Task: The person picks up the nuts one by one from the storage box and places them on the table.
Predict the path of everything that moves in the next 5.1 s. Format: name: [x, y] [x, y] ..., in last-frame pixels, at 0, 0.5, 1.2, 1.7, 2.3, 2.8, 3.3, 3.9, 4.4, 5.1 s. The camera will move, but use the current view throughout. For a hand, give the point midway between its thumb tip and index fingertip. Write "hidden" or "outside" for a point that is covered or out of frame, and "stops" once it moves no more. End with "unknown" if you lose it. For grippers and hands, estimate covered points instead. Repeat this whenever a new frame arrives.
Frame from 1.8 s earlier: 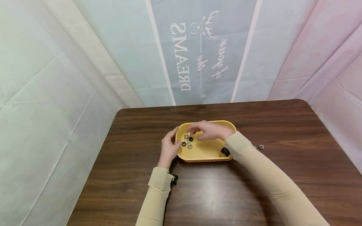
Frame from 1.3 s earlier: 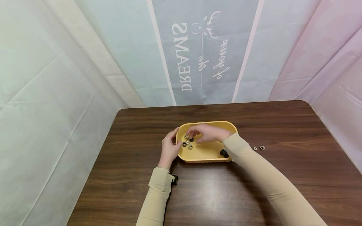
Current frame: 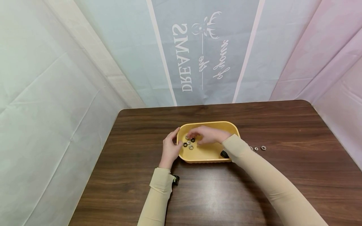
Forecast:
black hex nut: [193, 140] [196, 141] [196, 142] [197, 143] [198, 144] [198, 142] [200, 139] [203, 136] [208, 132] [219, 130]
right hand: [196, 142] [197, 142] [197, 142] [198, 143] [198, 143] [199, 142] [200, 138] [203, 134] [207, 130] [219, 128]

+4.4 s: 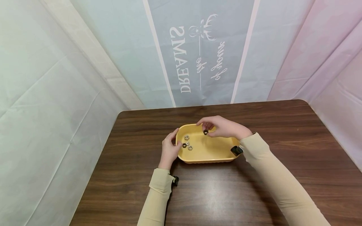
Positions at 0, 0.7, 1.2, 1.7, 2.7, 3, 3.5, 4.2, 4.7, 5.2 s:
black hex nut: [206, 132] [217, 130] [225, 132] [234, 132] [250, 135] [256, 137] [263, 140] [269, 144] stops
right hand: [205, 131] [217, 128] [225, 129] [234, 130] [252, 132] [258, 135] [265, 138] [272, 142] stops

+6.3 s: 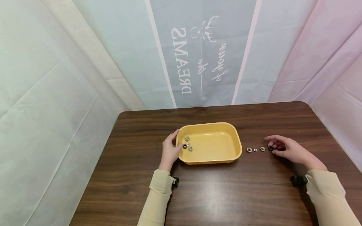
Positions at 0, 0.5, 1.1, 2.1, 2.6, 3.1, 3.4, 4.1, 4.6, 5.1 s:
right hand: [274, 146] [275, 145] [279, 141] [262, 135] [240, 133] [219, 129] [210, 129] [200, 131] [196, 132] [193, 135]

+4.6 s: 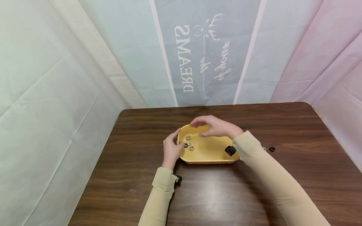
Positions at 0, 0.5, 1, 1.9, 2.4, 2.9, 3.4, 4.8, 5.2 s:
silver hex nut: [188, 138] [188, 138] [188, 138] [188, 138] [190, 139] [193, 141] [194, 143] [202, 139] [205, 137]
right hand: [198, 131] [194, 134] [192, 137] [192, 140] [193, 141] [195, 142] [195, 143] [201, 139] [204, 137]

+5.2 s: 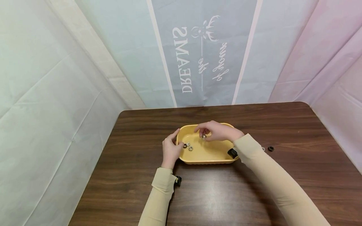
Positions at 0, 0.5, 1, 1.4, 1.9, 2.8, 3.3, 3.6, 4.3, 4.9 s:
silver hex nut: [204, 137] [206, 135] [214, 134] [221, 135] [229, 136] [243, 140] [248, 144] [251, 148] [252, 156] [253, 158]
right hand: [203, 137] [205, 135] [212, 133] [220, 133] [228, 135] [243, 139] [249, 143] [252, 147] [253, 155] [253, 156]

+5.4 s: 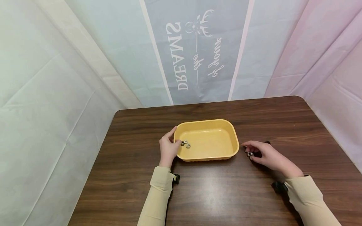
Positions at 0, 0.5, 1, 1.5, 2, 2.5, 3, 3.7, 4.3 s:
right hand: [251, 152] [251, 152] [254, 152] [256, 149] [250, 145] [237, 138] [225, 133] [206, 127] [198, 124]

